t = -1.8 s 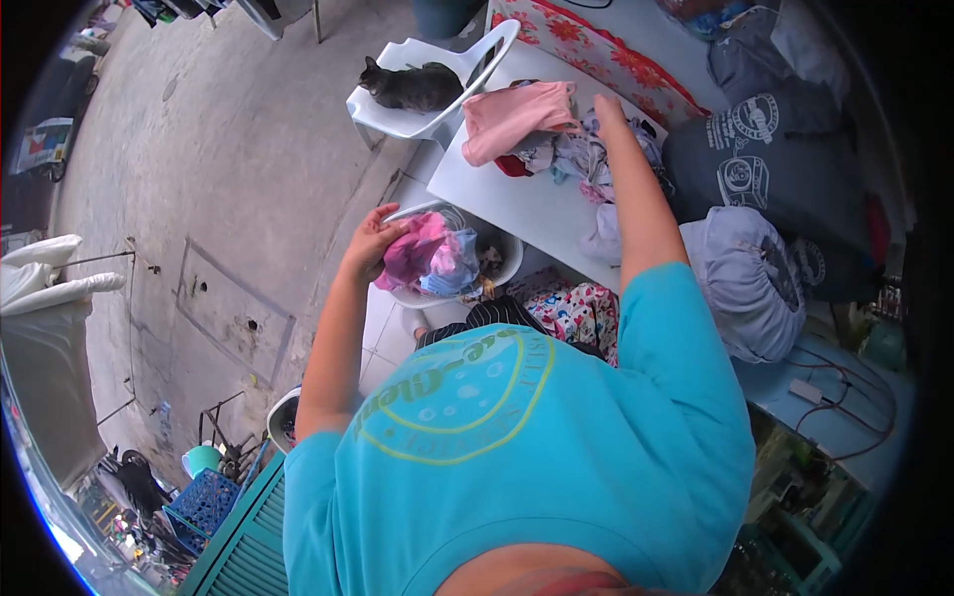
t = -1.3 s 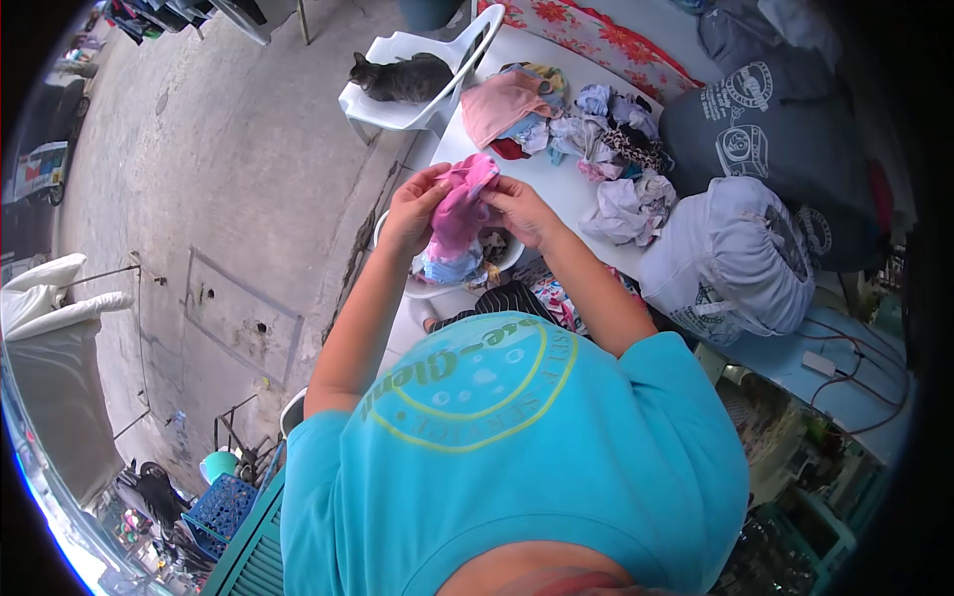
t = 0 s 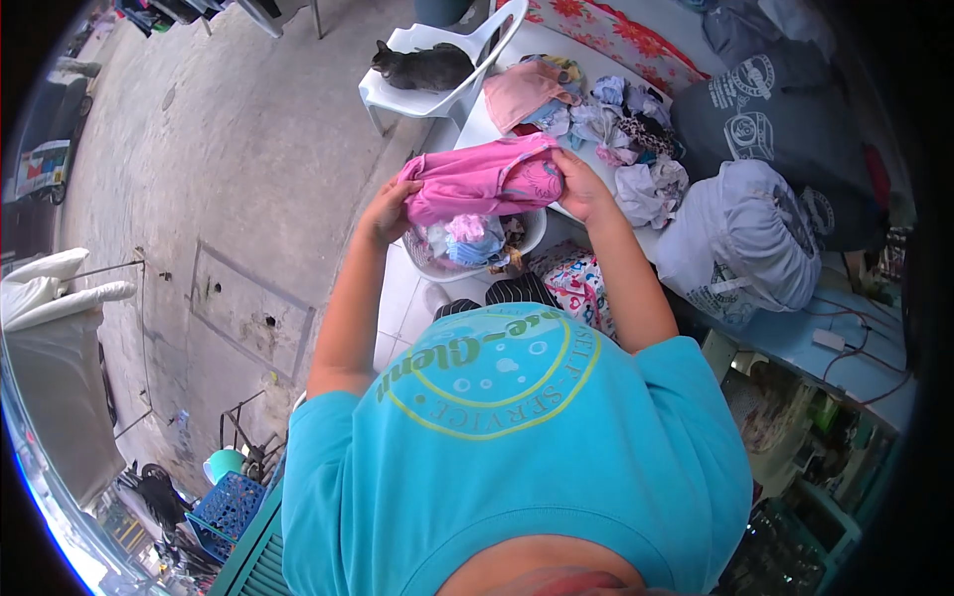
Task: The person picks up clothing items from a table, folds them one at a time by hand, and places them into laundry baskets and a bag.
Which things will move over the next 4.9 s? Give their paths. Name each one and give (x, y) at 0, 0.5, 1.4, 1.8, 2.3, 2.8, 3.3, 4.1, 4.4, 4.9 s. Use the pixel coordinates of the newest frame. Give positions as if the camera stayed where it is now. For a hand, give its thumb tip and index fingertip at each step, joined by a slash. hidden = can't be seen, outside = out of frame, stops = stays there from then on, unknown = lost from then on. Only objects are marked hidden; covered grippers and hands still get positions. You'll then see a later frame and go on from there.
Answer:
bright pink underwear: (480, 179) (459, 201) (516, 171) stops
white underwear: (641, 194) (641, 194) (615, 148) (625, 157) (597, 153) (547, 164) (565, 157) (564, 150) (575, 147) (585, 127)
left hand: (420, 191)/(431, 177) (447, 197)/(449, 203) (561, 196)/(556, 169) (594, 145)/(590, 153) (558, 121)/(560, 128) (505, 146)/(502, 152) (536, 132)/(534, 135) (556, 124)/(560, 129) (555, 102)/(560, 108) (559, 85)/(556, 79)
right hand: (554, 146)/(536, 142) (542, 221)/(539, 219) (622, 176)/(625, 165) (670, 164)/(673, 154) (660, 152)/(661, 143) (647, 210)/(649, 205) (631, 222)/(635, 215) (573, 177)/(574, 164) (600, 166)/(601, 154) (629, 147)/(615, 138)

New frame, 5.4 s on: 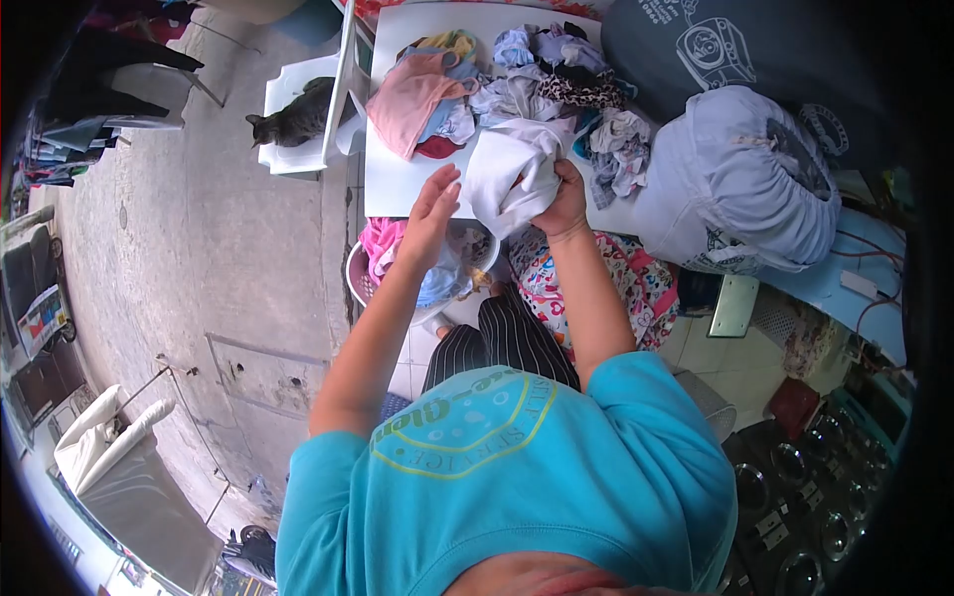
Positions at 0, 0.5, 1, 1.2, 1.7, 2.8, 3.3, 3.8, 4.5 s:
white underwear: (511, 171) (489, 185) (469, 205) (476, 215) (467, 198) (445, 83) stops
off-white underwear: (620, 131) (620, 131) (620, 131) (620, 131) (620, 131) (610, 141) (540, 176) (509, 208) (462, 220)
left hand: (462, 197)/(454, 169) (405, 171)/(422, 170) (406, 178)/(420, 180) (392, 183)/(406, 194) (426, 149)/(448, 157) (511, 228)/(507, 219) (486, 175)/(492, 171) (435, 175)/(450, 182) (468, 250)/(458, 233)
right hand: (565, 164)/(531, 140) (564, 192)/(550, 170) (542, 173)/(521, 172) (573, 174)/(549, 167) (540, 209)/(534, 217) (617, 152)/(624, 146) (591, 170)/(586, 161) (562, 189)/(549, 194) (526, 202)/(474, 192)

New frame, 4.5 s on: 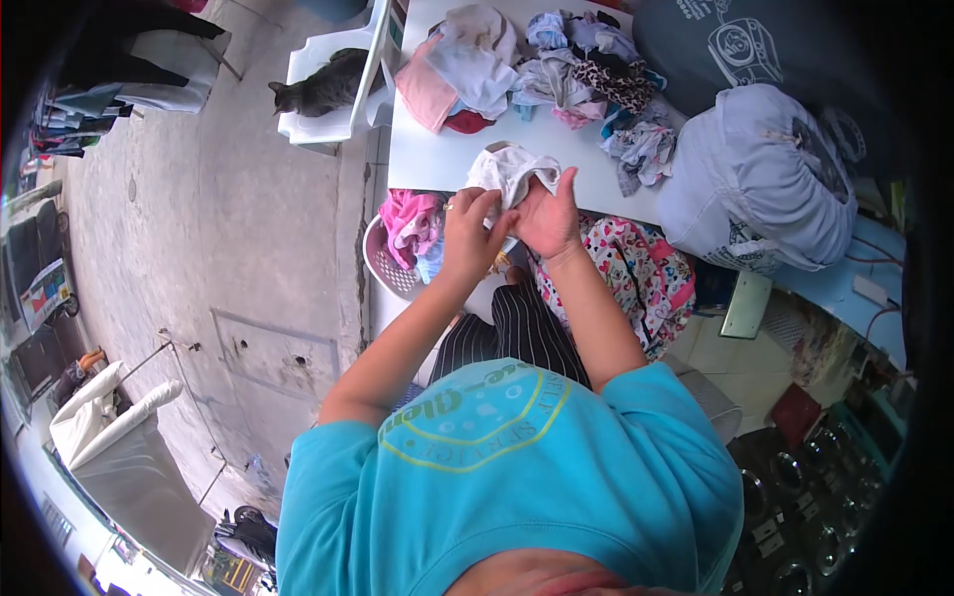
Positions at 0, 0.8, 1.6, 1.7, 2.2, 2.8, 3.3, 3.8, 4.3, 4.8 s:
off-white underwear: (511, 176) (504, 206) (482, 267) (466, 261) (476, 215) stops
pale blue underwear: (638, 146) (638, 146) (638, 146) (638, 146) (637, 144) (574, 191) (447, 54) (463, 79) stops
white underwear with pink dots: (656, 158) (656, 158) (656, 158) (656, 158) (656, 158) (656, 158) (656, 138) (623, 157) (560, 176) (518, 160)
left hand: (507, 215)/(498, 197) (442, 194)/(471, 190) (462, 262)/(471, 251) (444, 273)/(457, 263) (444, 231)/(442, 228) (562, 183)/(570, 172) (443, 69)/(434, 46) (534, 196)/(526, 180) (506, 165)/(513, 158) (452, 172)/(448, 130)
right hand: (569, 170)/(515, 158) (561, 171)/(525, 159) (529, 224)/(532, 222) (574, 188)/(585, 173) (653, 151)/(652, 145) (628, 181)/(618, 157) (637, 159)/(642, 151) (638, 171)/(641, 160) (584, 175)/(582, 164) (591, 170)/(587, 158)

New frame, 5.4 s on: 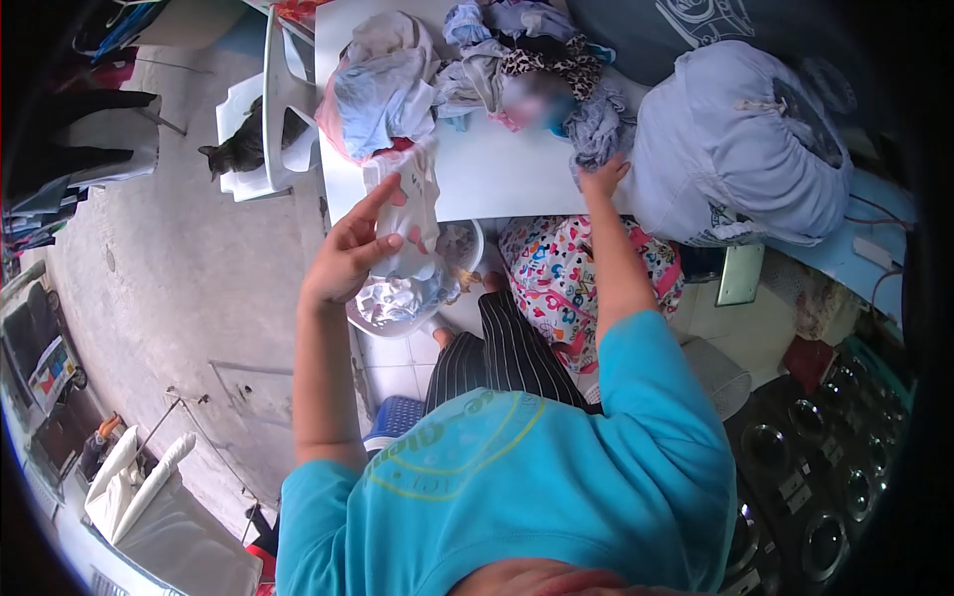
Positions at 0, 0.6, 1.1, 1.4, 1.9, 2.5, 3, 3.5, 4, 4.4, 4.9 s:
white underwear with pink dots: (405, 209) (400, 276) (370, 320) (370, 320) (370, 320) hidden hidden hidden hidden hidden hidden
gray lattice-patterned underwear: (599, 127) (578, 174) (503, 259) (486, 250) (448, 300) (371, 273) stops
leopard print underwear: (552, 63) (552, 63) (552, 63) (552, 63) (552, 63) (550, 69) (451, 236) (442, 259) (453, 278) (514, 172) (502, 177)
black underwear: (542, 48) (542, 48) (542, 48) (542, 48) (542, 48) (542, 48) (542, 48) (585, 23) (599, 122) (606, 177) (597, 161)
gray-purple underwear: hidden hidden hidden hidden hidden (538, 20) (538, 20) outside (620, 30) stops
left hand: (401, 242)/(399, 182) (392, 312)/(395, 255) (380, 328)/(351, 276) (447, 322)/(454, 297) (401, 382)/(412, 369) (412, 302)/(407, 290) (474, 246)/(458, 251) (454, 300)/(443, 291) (449, 277)/(448, 267) (525, 224)/(520, 200) (560, 218)/(557, 198)
right hand: (578, 166)/(621, 153) (611, 183)/(600, 172) (586, 247)/(548, 225) (559, 248)/(523, 225) (495, 254)/(498, 242) (550, 105)/(553, 98) (507, 107)/(502, 93) (656, 31)/(646, 23) (649, 138)/(645, 107) (667, 209)/(654, 123) (636, 189)/(634, 112)

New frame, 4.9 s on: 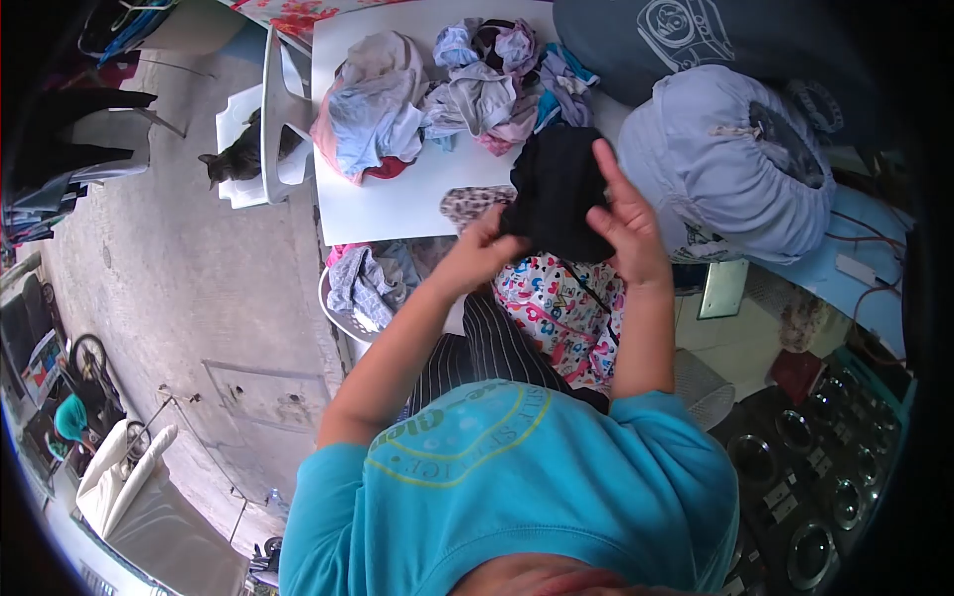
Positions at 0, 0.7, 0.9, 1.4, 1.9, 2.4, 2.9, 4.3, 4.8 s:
leopard print underwear: (474, 206) (430, 273) (424, 283) (420, 286) (417, 289) (428, 320) (357, 450) hidden hidden
black underwear: (559, 194) (465, 275) (461, 288) (457, 281) (458, 287) (470, 307) (412, 388) (360, 440) (340, 437)
gray-purple underwear: (566, 89) (570, 99) (550, 119) (522, 142) (518, 161) (529, 175) (481, 361) (427, 518) (398, 452)
left hand: (526, 244)/(526, 224) (453, 318)/(445, 312) (444, 322)/(433, 317) (447, 332)/(435, 327) (443, 334)/(431, 328) (448, 352)/(434, 345) (381, 402)/(366, 403) (332, 438)/(312, 428) (328, 442)/(310, 430)
right hand: (590, 222)/(593, 149) (576, 131)/(579, 129) (538, 168)/(532, 158) (559, 124)/(569, 132) (541, 218)/(543, 214) (563, 225)/(561, 221) (521, 289)/(522, 273) (492, 474)/(495, 467) (401, 419)/(408, 393)

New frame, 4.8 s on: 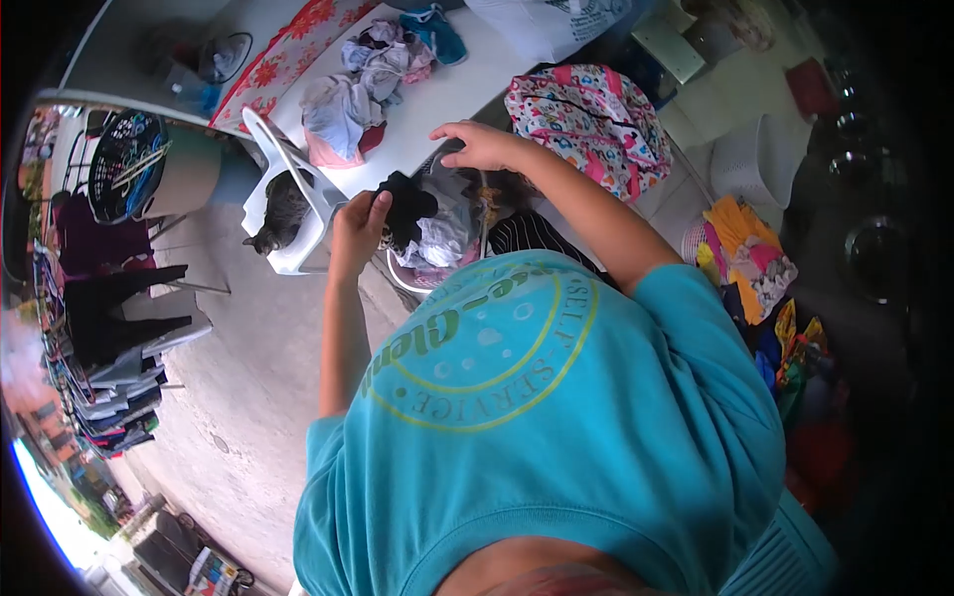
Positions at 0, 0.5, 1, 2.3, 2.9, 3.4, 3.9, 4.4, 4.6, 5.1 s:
black underwear: (405, 206) (653, 186) (741, 340) hidden hidden hidden hidden hidden hidden hidden
teal underwear: (434, 34) (434, 34) (434, 34) (434, 34) (434, 34) (434, 33) (545, 87) (570, 84) (560, 71) (562, 75)
light gray underwear: (386, 70) (386, 70) (386, 70) (386, 70) (386, 70) (386, 70) (386, 70) (422, 80) (419, 67) (363, 37)
left hand: (389, 197)/(378, 220) (618, 197)/(617, 189) (712, 256)/(722, 246) (640, 215)/(635, 199) (490, 155)/(488, 156) (445, 28)/(446, 32) (459, 26)/(463, 25) (438, 80)/(441, 74) (431, 65)/(430, 60) (363, 2)/(357, 5)
right hand: (444, 159)/(432, 135) (594, 198)/(601, 168) (747, 337)/(757, 331) (690, 390)/(689, 392) (714, 224)/(714, 215) (624, 94)/(618, 82) (522, 53)/(525, 48) (546, 62)/(556, 64) (540, 45)/(542, 49) (585, 0)/(544, 20)

